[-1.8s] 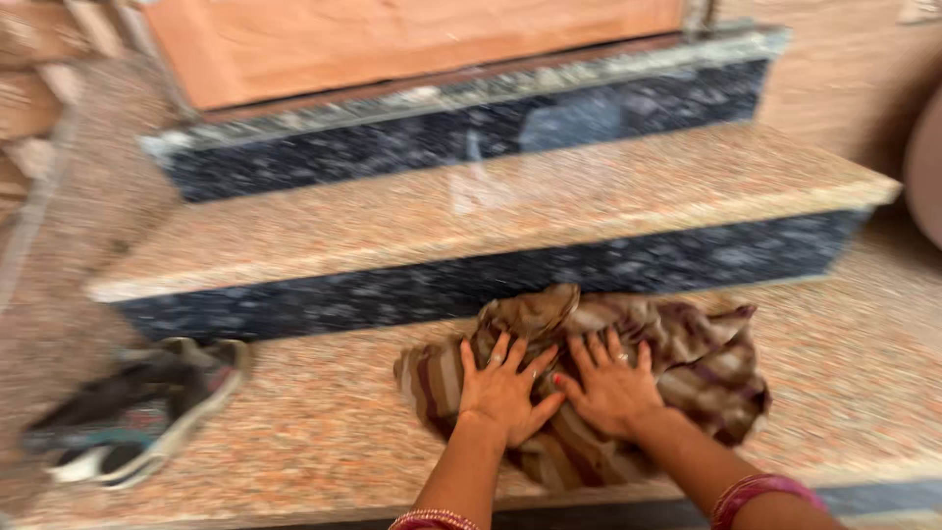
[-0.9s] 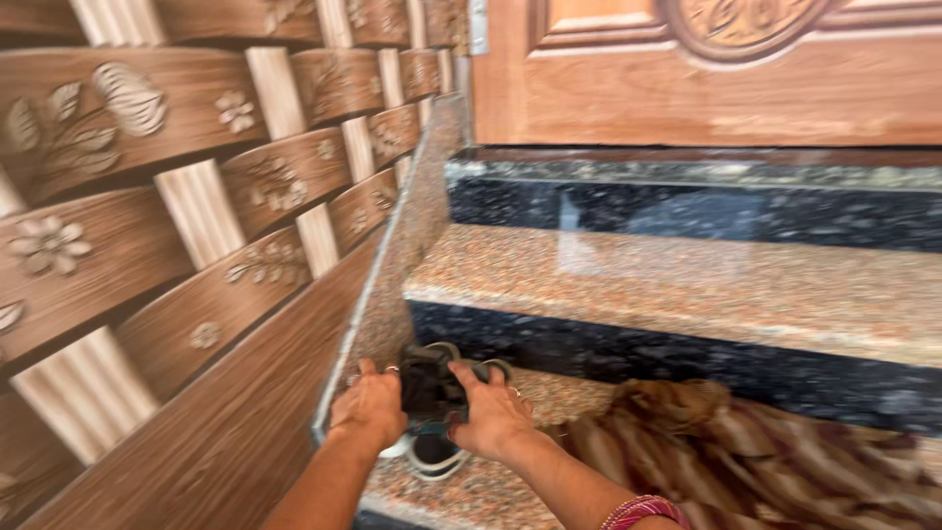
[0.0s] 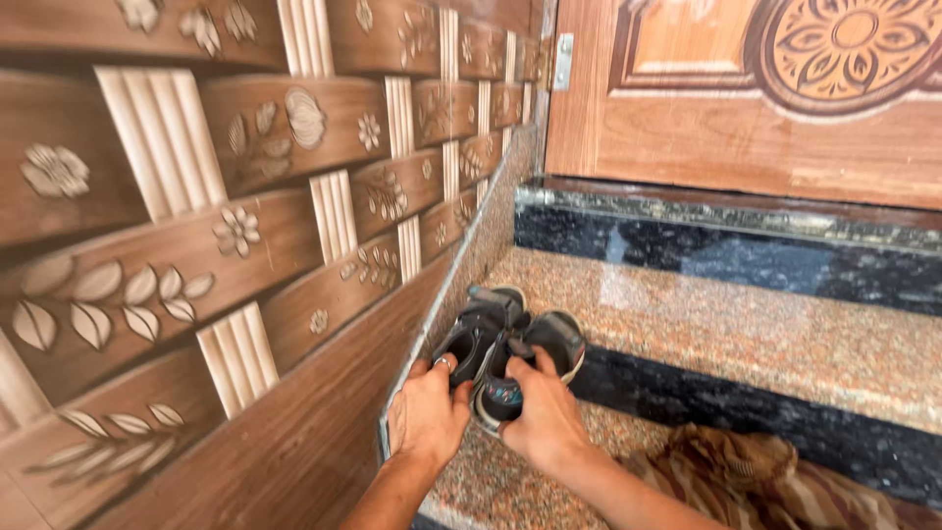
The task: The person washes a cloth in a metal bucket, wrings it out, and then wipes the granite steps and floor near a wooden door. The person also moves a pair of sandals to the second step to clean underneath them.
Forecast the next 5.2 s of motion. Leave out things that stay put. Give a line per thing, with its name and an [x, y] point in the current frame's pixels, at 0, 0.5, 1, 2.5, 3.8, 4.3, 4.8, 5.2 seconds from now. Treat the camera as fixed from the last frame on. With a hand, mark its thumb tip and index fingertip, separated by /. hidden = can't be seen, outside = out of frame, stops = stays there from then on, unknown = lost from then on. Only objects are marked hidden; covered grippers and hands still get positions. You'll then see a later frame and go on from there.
brown striped cloth: [751, 486] [751, 486] hidden outside [566, 477] [529, 480] [496, 460] [487, 483]
black sandal with white sole: [475, 336] [506, 249] [511, 257] [505, 262] stops
black sandal with white sole: [530, 368] [558, 277] [554, 279] [562, 271] stops
left hand: [465, 385]/[454, 369] [502, 282]/[498, 263] [508, 288]/[502, 254] outside/[736, 471] [464, 456]/[450, 418] [462, 444]/[472, 386] [458, 435]/[448, 390] [435, 492]/[418, 430]
right hand: [509, 425]/[508, 365] [555, 312]/[554, 275] [547, 305]/[546, 264] outside/[756, 471] [475, 470]/[457, 412] [486, 417]/[508, 388] [465, 398]/[464, 371] [434, 453]/[436, 414]

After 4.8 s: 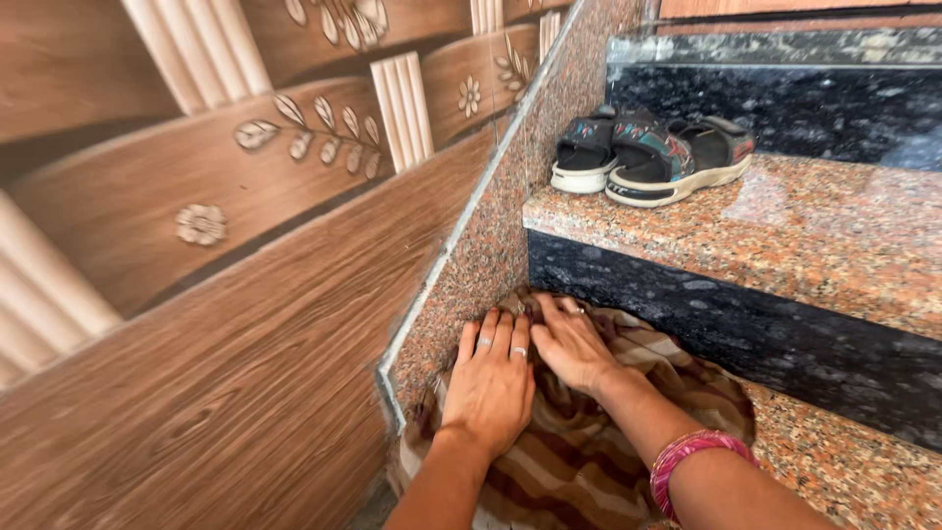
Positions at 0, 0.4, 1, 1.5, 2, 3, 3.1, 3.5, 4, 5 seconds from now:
brown striped cloth: [574, 420] [555, 434] [556, 438] [576, 444] [751, 497] [618, 448] [653, 461] [676, 486] outside outside
left hand: [527, 371]/[517, 316] [497, 434]/[478, 361] [525, 386]/[512, 319] [564, 440]/[538, 354] [765, 484]/[762, 389] [629, 398]/[627, 325] [670, 420]/[668, 340] [658, 433]/[597, 341] [740, 493]/[659, 392] outside
right hand: [539, 327]/[539, 294] [498, 386]/[503, 341] [526, 336]/[529, 299] [550, 378]/[567, 333] [767, 421]/[788, 376] [642, 370]/[671, 327] [683, 391]/[719, 343] [640, 451]/[671, 368] [758, 502]/[755, 410] outside

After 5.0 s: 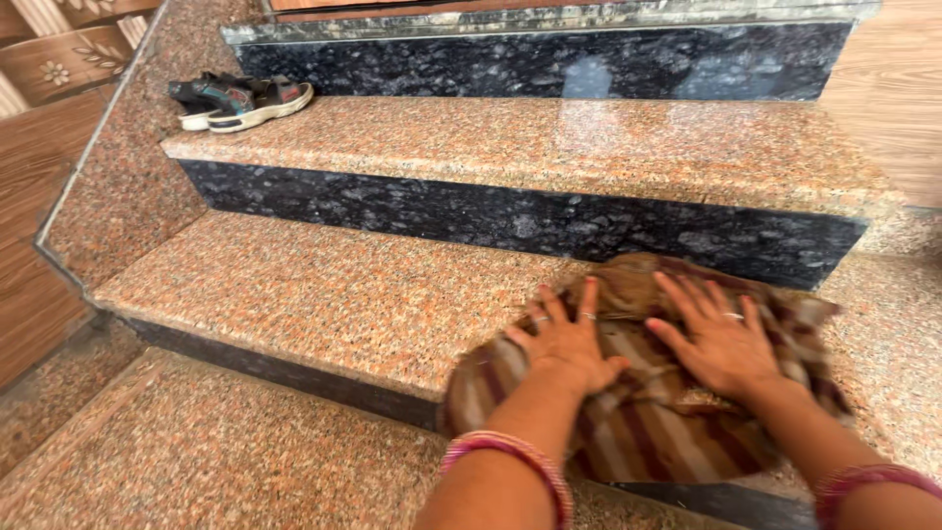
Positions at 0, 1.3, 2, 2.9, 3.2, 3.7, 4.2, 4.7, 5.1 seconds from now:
brown striped cloth: [648, 375] [470, 427] [226, 478] outside outside [167, 441] [19, 455] outside outside
left hand: [631, 365]/[586, 278] [421, 377]/[406, 363] [112, 446]/[123, 384] outside/[101, 523] [97, 503]/[119, 473] [94, 510]/[95, 472] outside outside outside
right hand: [652, 328]/[664, 272] [502, 334]/[521, 336] [262, 365]/[277, 341] outside/[132, 484] [118, 529]/[126, 484] [70, 347]/[74, 346] outside/[28, 328] outside outside

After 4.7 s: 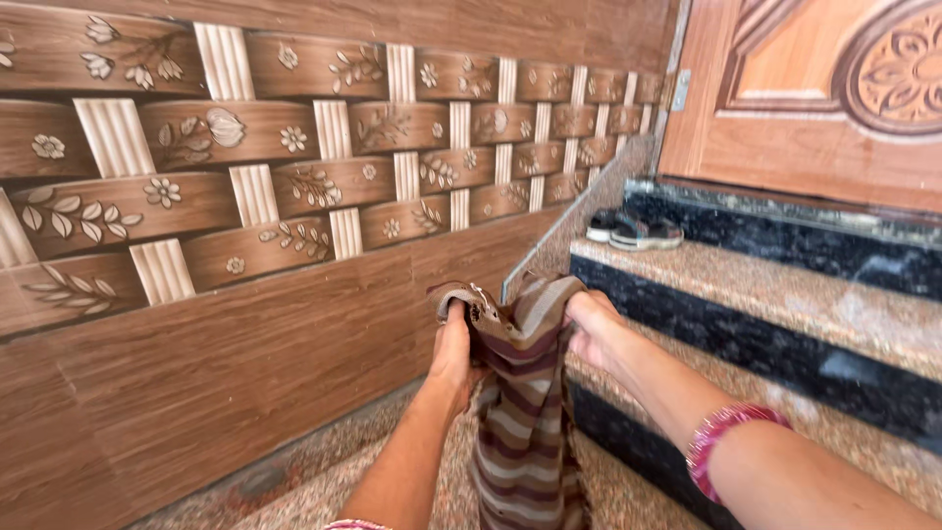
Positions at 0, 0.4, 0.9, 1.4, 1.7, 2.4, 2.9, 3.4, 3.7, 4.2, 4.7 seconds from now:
brown striped cloth: [523, 405] [503, 345] [515, 513] [498, 497] [491, 498] [493, 436] [456, 477] [486, 438] [493, 435] [523, 484] [541, 500]
left hand: [457, 299]/[484, 310] [467, 278]/[475, 295] [466, 433]/[454, 441] [472, 502]/[458, 449] [487, 505]/[469, 461] [486, 439]/[477, 405] [457, 495]/[435, 455] [478, 448]/[469, 409] [487, 442]/[479, 407] [522, 503]/[502, 458] [542, 490]/[519, 453]
right hand: [558, 308]/[543, 295] [545, 286]/[530, 282] [574, 462]/[553, 445] [508, 470]/[508, 441] [487, 492]/[491, 458] [491, 427]/[490, 398] [458, 479]/[455, 446] [482, 425]/[491, 388] [488, 420]/[496, 385] [521, 480]/[524, 438] [542, 492]/[533, 444]

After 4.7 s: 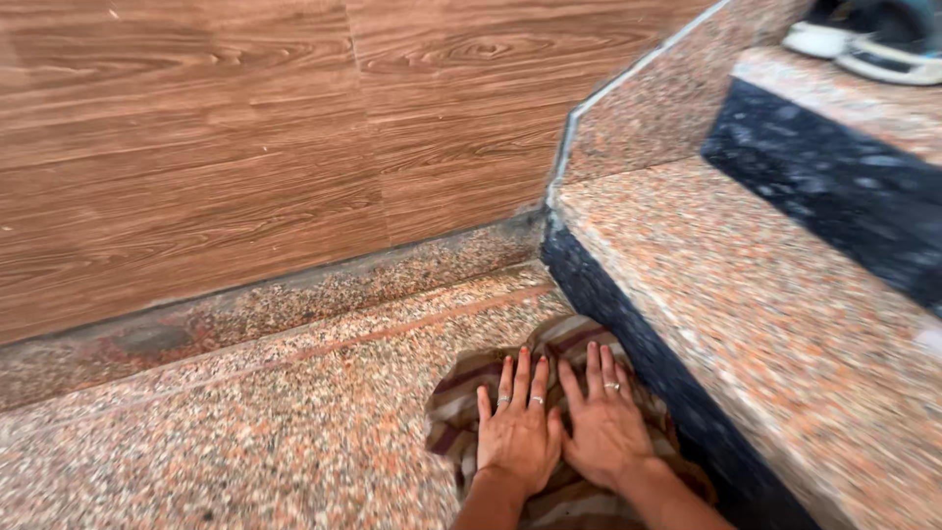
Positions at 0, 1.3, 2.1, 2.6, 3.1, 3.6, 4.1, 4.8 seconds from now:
brown striped cloth: [552, 427] [391, 374] [311, 390] [521, 306] [528, 320] [392, 368] [69, 443] outside
left hand: [556, 416]/[541, 359] [375, 358]/[379, 310] [313, 390]/[289, 339] [515, 316]/[502, 265] [523, 337]/[513, 286] [376, 388]/[367, 325] [43, 451]/[30, 385] outside
right hand: [556, 416]/[564, 353] [391, 354]/[421, 299] [321, 386]/[327, 320] [519, 290]/[530, 246] [534, 306]/[541, 261] [400, 357]/[420, 300] [73, 418]/[111, 345] outside

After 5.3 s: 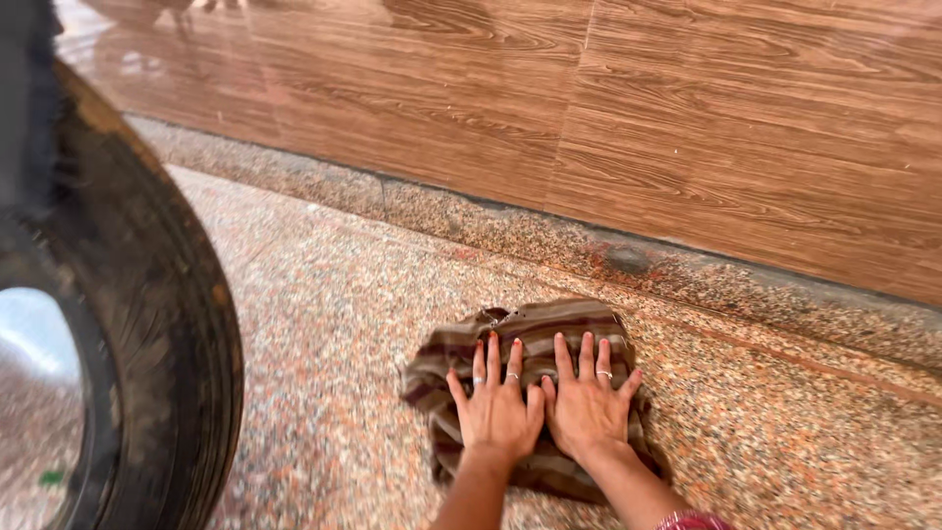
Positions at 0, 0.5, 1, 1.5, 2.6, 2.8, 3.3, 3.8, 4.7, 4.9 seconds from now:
brown striped cloth: [533, 397] [396, 297] [318, 285] [375, 343] [408, 408] [435, 396] [494, 305] [471, 371] [555, 423] [678, 422]
left hand: [534, 387]/[514, 342] [388, 279]/[373, 252] [283, 292]/[253, 272] [373, 333]/[343, 303] [408, 406]/[375, 368] [445, 392]/[415, 354] [495, 301]/[475, 266] [469, 364]/[465, 320] [557, 427]/[549, 369] [674, 425]/[668, 366]
right hand: [546, 379]/[563, 335] [400, 279]/[414, 244] [294, 280]/[287, 243] [380, 321]/[377, 281] [414, 393]/[410, 345] [449, 375]/[448, 330] [500, 292]/[506, 256] [476, 366]/[506, 325] [572, 416]/[590, 375] [692, 411]/[716, 375]

